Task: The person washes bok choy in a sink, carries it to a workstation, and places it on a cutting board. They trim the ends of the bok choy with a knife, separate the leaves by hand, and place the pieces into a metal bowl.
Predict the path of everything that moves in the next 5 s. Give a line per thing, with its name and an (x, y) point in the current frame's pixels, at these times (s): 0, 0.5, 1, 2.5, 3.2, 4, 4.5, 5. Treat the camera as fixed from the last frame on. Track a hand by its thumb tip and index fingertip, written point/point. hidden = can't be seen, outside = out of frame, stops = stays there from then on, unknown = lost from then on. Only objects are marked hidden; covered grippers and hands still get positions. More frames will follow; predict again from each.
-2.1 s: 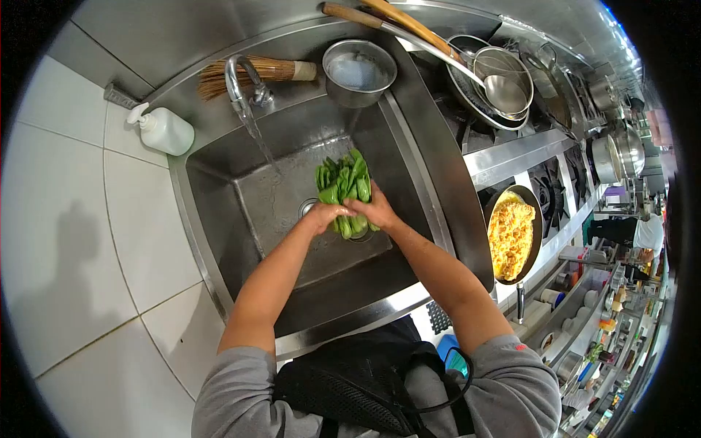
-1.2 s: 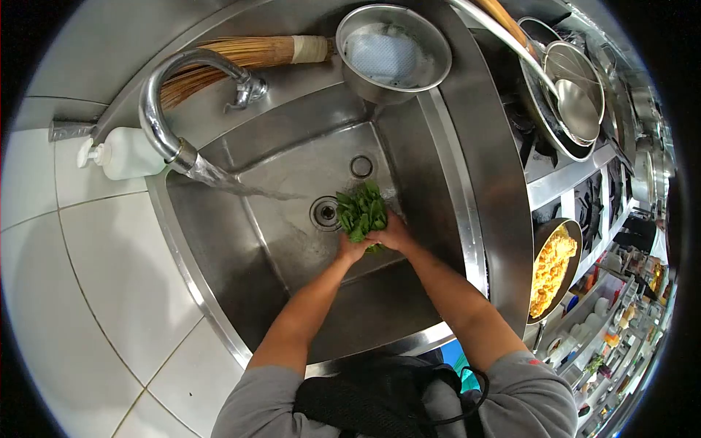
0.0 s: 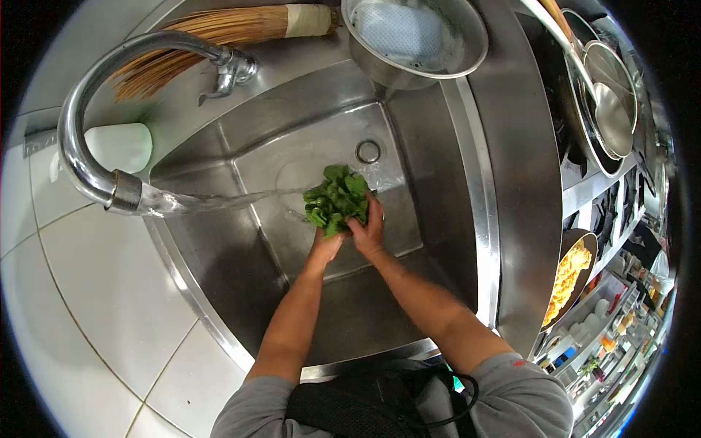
large bunch of bok choy: (337, 200) (349, 200) (349, 200) outside outside (258, 376) (204, 340) (224, 392)
round steel container: hidden hidden hidden outside outside (313, 391) (260, 353) (281, 398)
chrome faucet handle: (218, 87) (218, 87) (218, 87) hidden hidden hidden (219, 72) outside
left hand: (350, 224)/(344, 205) (358, 222)/(354, 207) (363, 230)/(355, 211) outside outside/(351, 426) (302, 395)/(267, 378) (251, 373)/(222, 345) (272, 411)/(243, 388)
right hand: (346, 217)/(365, 189) (355, 214)/(374, 191) (360, 209)/(376, 180) outside outside (334, 424)/(303, 422) (223, 119)/(188, 93) (280, 431)/(250, 396)

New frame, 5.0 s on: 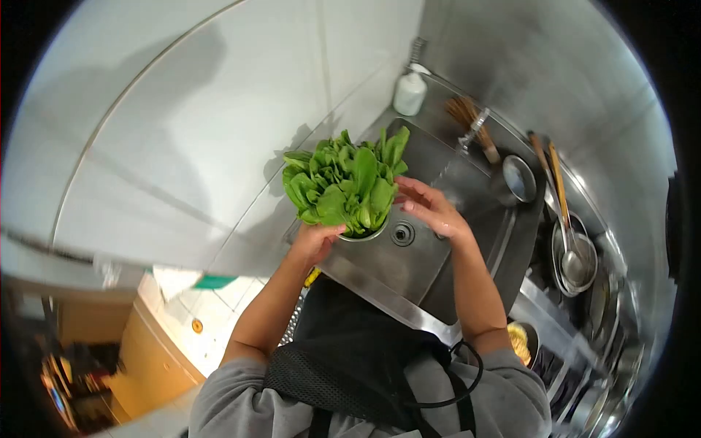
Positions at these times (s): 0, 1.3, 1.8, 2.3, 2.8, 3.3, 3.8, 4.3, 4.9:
large bunch of bok choy: (346, 184) outside outside outside hidden hidden hidden hidden hidden
round steel container: (359, 228) outside outside outside outside outside hidden hidden hidden
left hand: (343, 227)/(338, 202) outside outside outside outside unknown
right hand: (400, 207)/(394, 189) outside outside outside unknown

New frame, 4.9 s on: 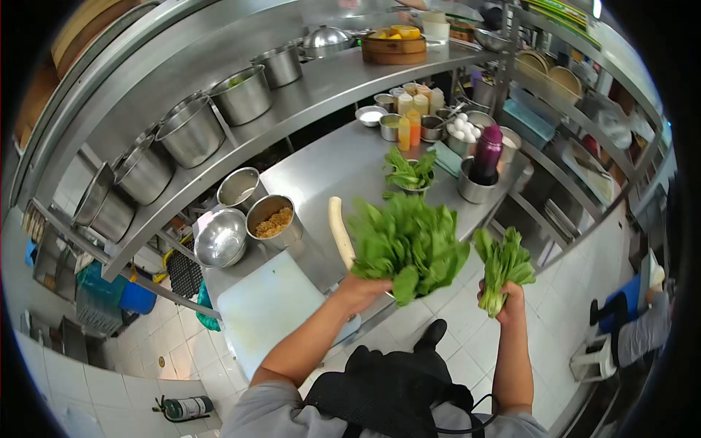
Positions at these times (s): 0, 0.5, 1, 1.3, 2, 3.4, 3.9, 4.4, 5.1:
large bunch of bok choy: (405, 246) (324, 23) (293, 36) (286, 38) stops
round steel container: hidden (343, 71) (319, 70) (311, 75) stops
small bunch of bok choy: (502, 268) (505, 239) (509, 225) (501, 228) (479, 204) (278, 248) (329, 219) (298, 221) (288, 259)
single bok choy head: hidden hidden hidden hidden hidden hidden (337, 193) (404, 29) (322, 37)
left hand: (389, 282)/(389, 244) (338, 37)/(321, 47) (324, 57)/(283, 68) (323, 70)/(293, 65) (401, 197)/(397, 197) (295, 251)/(299, 247) (348, 225)/(342, 221) (320, 228)/(315, 218) (310, 259)/(303, 251)
right hand: (501, 287)/(491, 259) (508, 248)/(495, 239) (513, 233)/(499, 227) (508, 234)/(492, 230) (489, 207)/(469, 202) (313, 256)/(307, 231) (356, 230)/(352, 217) (374, 52)/(371, 45) (326, 44)/(329, 41)

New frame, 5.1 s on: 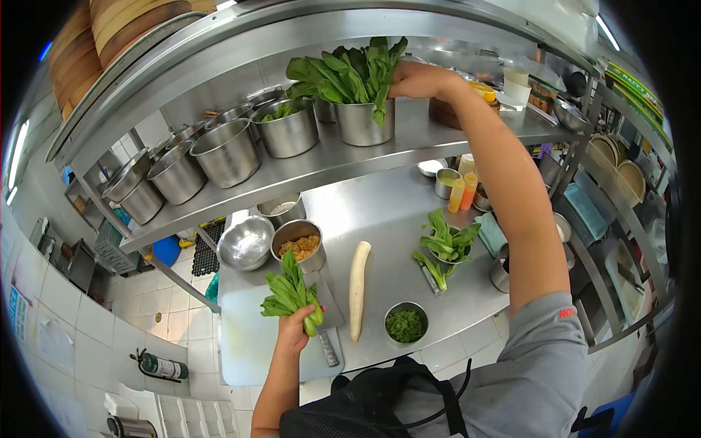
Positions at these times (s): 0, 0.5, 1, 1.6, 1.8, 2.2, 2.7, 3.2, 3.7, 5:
small bunch of bok choy: (292, 296) (294, 286) (321, 276) (275, 321) (277, 327) (271, 343) (278, 340) (272, 338) (267, 331) (261, 339)
metal bowl of leafy greens: (449, 242) (449, 242) (449, 242) (449, 242) (422, 247) (378, 280) stops
slender bok choy stalk: (432, 269) (432, 269) (432, 269) (432, 269) (432, 269) (423, 282) (399, 239) hidden hidden hidden
steel cleaver: (328, 323) (328, 323) (328, 323) (328, 323) (328, 323) (328, 323) (328, 323) (328, 323) (319, 323) (305, 313)
left hand: (312, 304)/(310, 292) (313, 294)/(309, 280) (325, 276)/(340, 272) (287, 320)/(288, 317) (290, 326)/(291, 323) (286, 342)/(277, 337) (277, 356)/(277, 361) (285, 357)/(279, 338) (271, 322)/(268, 311) (274, 357)/(275, 346)
right hand: (385, 93)/(391, 87) (412, 91)/(420, 80) (345, 302)/(350, 289) (467, 250)/(481, 250) (440, 247)/(440, 238) (432, 272)/(429, 260) (411, 251)/(411, 247) (329, 345)/(326, 330) (337, 354)/(339, 335) (339, 346)/(334, 329)

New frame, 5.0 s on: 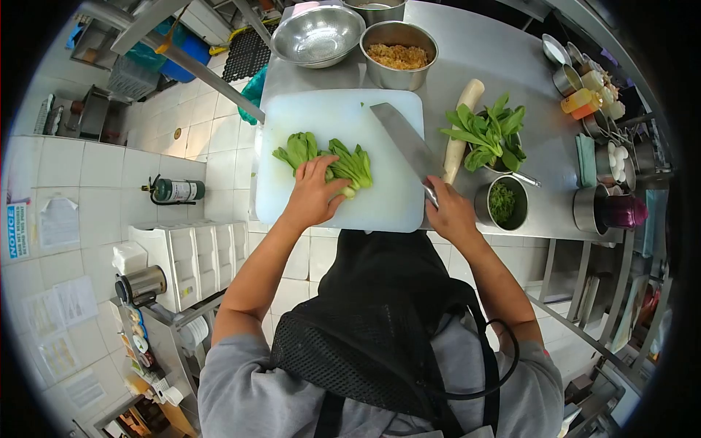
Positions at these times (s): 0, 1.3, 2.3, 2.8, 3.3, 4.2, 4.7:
small bunch of bok choy: (324, 164) (340, 169) (278, 169) (323, 162) (348, 169) (331, 175) (330, 174)
steel cleaver: (407, 145) (401, 141) (401, 141) (401, 141) (401, 141) (409, 147) (405, 198)
left hand: (339, 194)/(345, 179) (333, 179)/(336, 167) (299, 176)/(292, 157) (318, 165)/(329, 153) (357, 186)/(367, 173) (335, 201)/(348, 187) (339, 200)/(346, 185)
right hand: (430, 201)/(431, 176) (391, 192)/(391, 189) (370, 188)/(371, 184) (394, 178)/(390, 165) (380, 169)/(378, 172) (433, 195)/(435, 171) (442, 233)/(444, 223)

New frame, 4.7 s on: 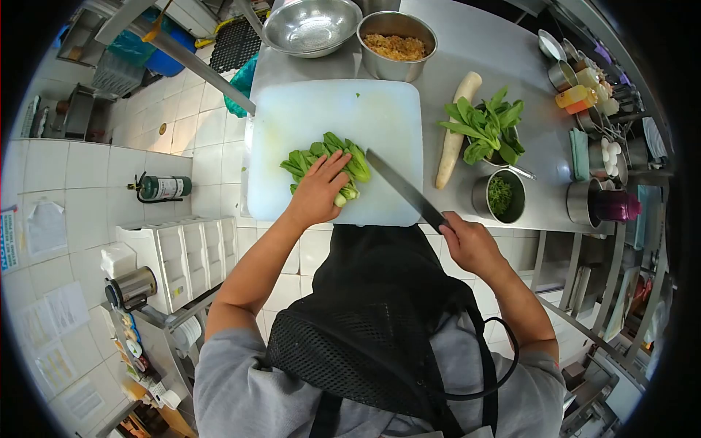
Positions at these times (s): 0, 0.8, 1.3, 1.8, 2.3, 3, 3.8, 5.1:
small bunch of bok choy: (326, 168) (326, 167) (333, 167) (329, 171) (231, 144) (280, 128) (294, 139) (294, 139)
steel cleaver: (407, 193) (389, 192) (428, 175) (397, 147) (397, 147) (397, 147) (397, 147) (405, 192)
trimmed bok choy leaves: hidden hidden hidden hidden (352, 161) (509, 138) hidden hidden
single bok choy stalk: hidden hidden hidden hidden hidden hidden (413, 140) (340, 168)
left hand: (335, 194)/(343, 179) (340, 192)/(343, 177) (345, 195)/(361, 175) (333, 198)/(355, 183) (243, 152)/(235, 125) (319, 127)/(321, 111) (417, 157)/(420, 130) (360, 185)/(365, 152)
right hand: (443, 227)/(445, 217) (427, 223)/(432, 220) (454, 205)/(450, 197) (371, 180)/(367, 164) (373, 177)/(371, 167) (519, 146)/(521, 135) (452, 167)/(455, 151) (451, 213)/(456, 211)

